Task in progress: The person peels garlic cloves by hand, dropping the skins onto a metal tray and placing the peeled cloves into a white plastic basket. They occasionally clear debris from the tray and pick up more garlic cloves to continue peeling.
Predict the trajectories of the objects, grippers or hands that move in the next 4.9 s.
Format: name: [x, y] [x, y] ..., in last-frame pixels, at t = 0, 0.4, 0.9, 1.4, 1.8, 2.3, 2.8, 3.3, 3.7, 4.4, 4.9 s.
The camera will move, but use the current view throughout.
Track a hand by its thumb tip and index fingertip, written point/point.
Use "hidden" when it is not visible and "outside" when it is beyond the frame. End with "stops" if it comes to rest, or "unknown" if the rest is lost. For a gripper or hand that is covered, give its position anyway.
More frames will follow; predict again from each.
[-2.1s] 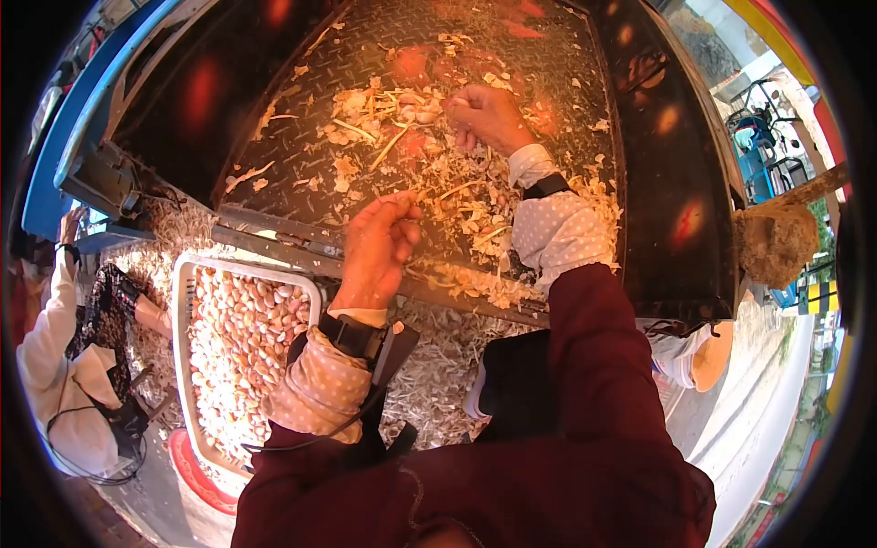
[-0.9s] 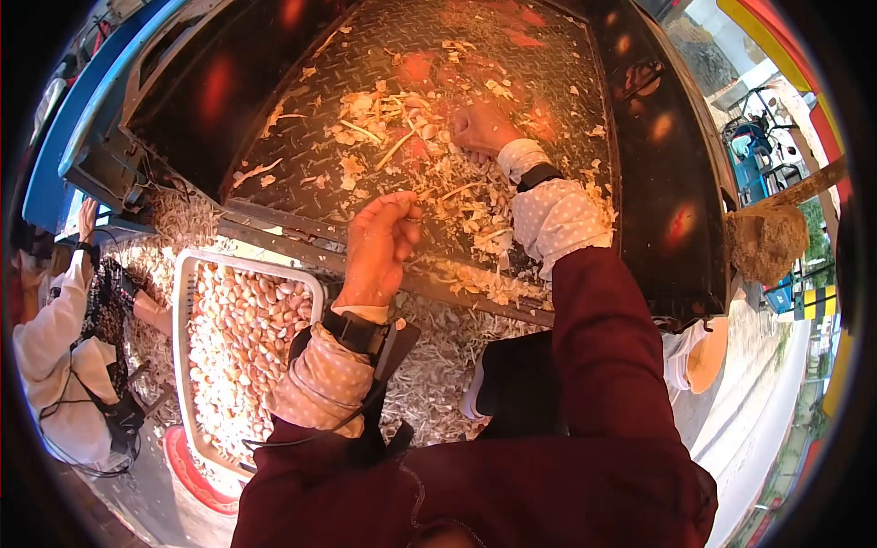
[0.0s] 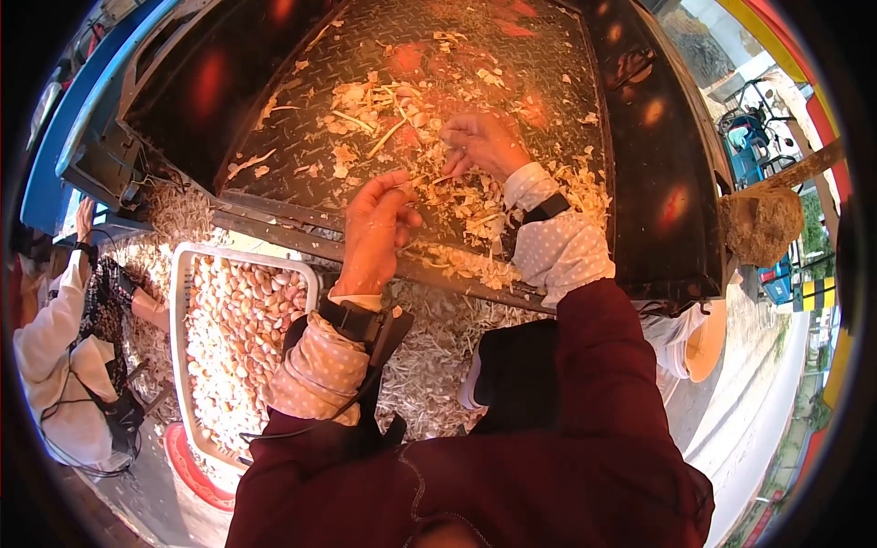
small garlic clove: [449, 148] [424, 197] [394, 231] hidden hidden hidden hidden hidden hidden hidden hidden
pale garlic clove: hidden hidden hidden hidden [427, 142] [406, 186] [389, 226] [381, 225] hidden hidden hidden
pale garlic clove: hidden hidden hidden hidden hidden hidden hidden hidden [394, 175] [408, 190] [394, 192]
left hand: [402, 187]/[409, 180] [421, 193]/[428, 196] [385, 194]/[406, 196] [382, 191]/[398, 190] [390, 192]/[400, 176] [395, 196]/[404, 186] [379, 173]/[415, 180] [381, 186]/[401, 188] [393, 178]/[394, 168] [394, 192]/[400, 197] [373, 190]/[373, 192]
right hand: [442, 140]/[444, 145] [438, 181]/[432, 181] [419, 158]/[416, 148] [431, 130]/[432, 129] [442, 131]/[427, 124] [634, 527]/[643, 513] [420, 183]/[412, 167] [415, 101]/[409, 100] [391, 154]/[383, 153] [417, 176]/[419, 172] [405, 175]/[410, 175]

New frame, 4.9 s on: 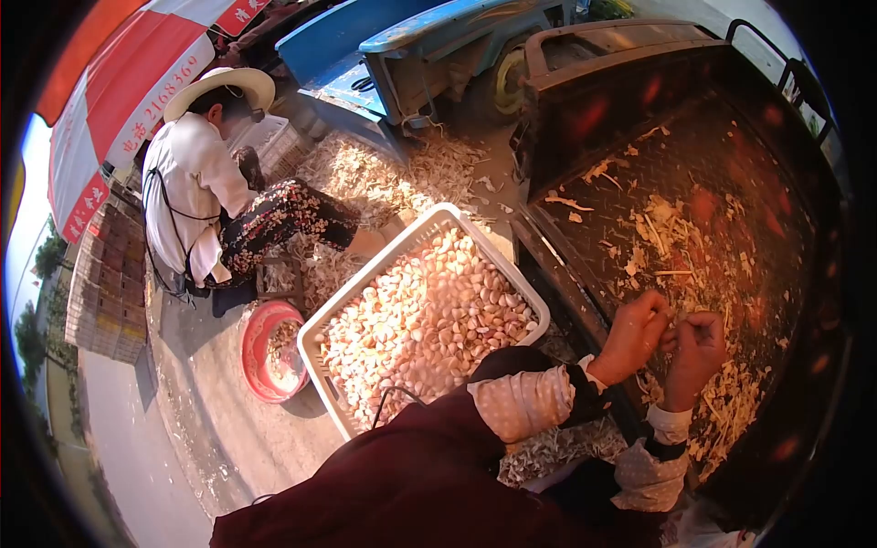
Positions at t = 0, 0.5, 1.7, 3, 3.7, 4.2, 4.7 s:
pale garlic clove: hidden hidden hidden [679, 297] [689, 465] [667, 360] [646, 304]
left hand: [665, 312]/[662, 312] [659, 303]/[662, 305] [648, 309]/[655, 305] [668, 309]/[677, 287] [698, 460]/[708, 456] [670, 470]/[674, 477] [665, 313]/[668, 292]
right hand: [687, 317]/[690, 320] outside/[660, 527] [741, 262]/[738, 250] [681, 303]/[680, 294] [720, 251]/[712, 241] [677, 212]/[676, 207] [682, 306]/[677, 302]

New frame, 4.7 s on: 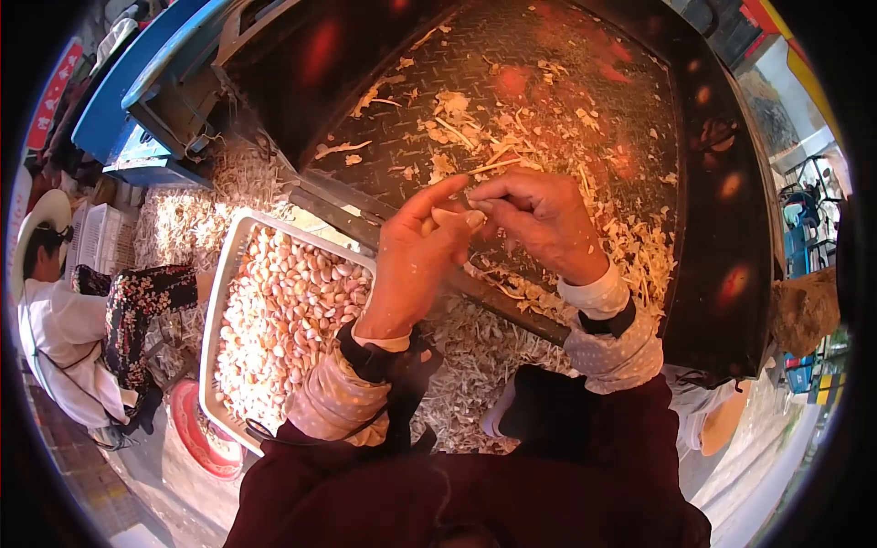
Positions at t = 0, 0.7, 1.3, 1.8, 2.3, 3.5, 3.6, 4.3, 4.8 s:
pale garlic clove: [441, 216] [456, 290] [642, 471] hidden hidden hidden hidden hidden hidden
pale garlic clove: [476, 215] [505, 281] [637, 493] hidden hidden hidden hidden hidden hidden
left hand: [468, 216]/[467, 189] [495, 281]/[496, 270] [645, 485]/[640, 488] unknown
right hand: [489, 198]/[481, 196] [522, 283]/[522, 278] [512, 351]/[502, 343] [486, 388]/[488, 385] [498, 421]/[501, 416] [589, 243]/[591, 244] [588, 244]/[592, 246] [406, 342]/[407, 336] [505, 250]/[498, 236]

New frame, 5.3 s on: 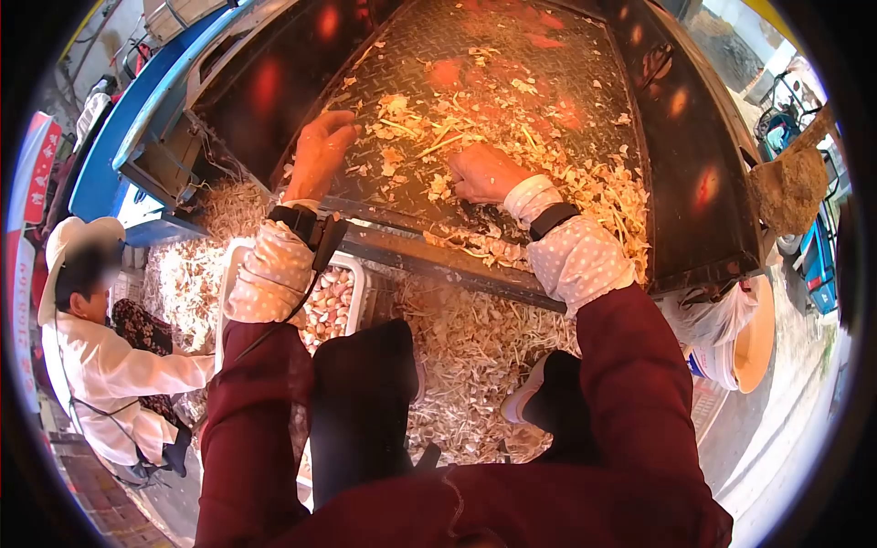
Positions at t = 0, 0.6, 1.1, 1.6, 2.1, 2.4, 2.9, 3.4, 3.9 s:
pile of dry garlic skins and stems: [514, 164] [514, 164] [514, 164] [514, 164] [514, 164] [514, 164] [540, 178] [593, 194] [682, 229]
left hand: [352, 131]/[351, 122] [387, 120]/[386, 105] [408, 118]/[415, 106] [400, 126]/[393, 125] [269, 316]/[270, 309] [337, 182]/[311, 145] [446, 144]/[436, 107] [520, 142]/[505, 110] [516, 168]/[506, 137]
right hand: [466, 185]/[470, 179] [473, 188]/[478, 185] [495, 189]/[496, 188] [467, 210]/[463, 211] [329, 298]/[317, 257] [345, 290]/[341, 225] [436, 244]/[462, 186] [446, 263]/[450, 207] [599, 258]/[597, 242]

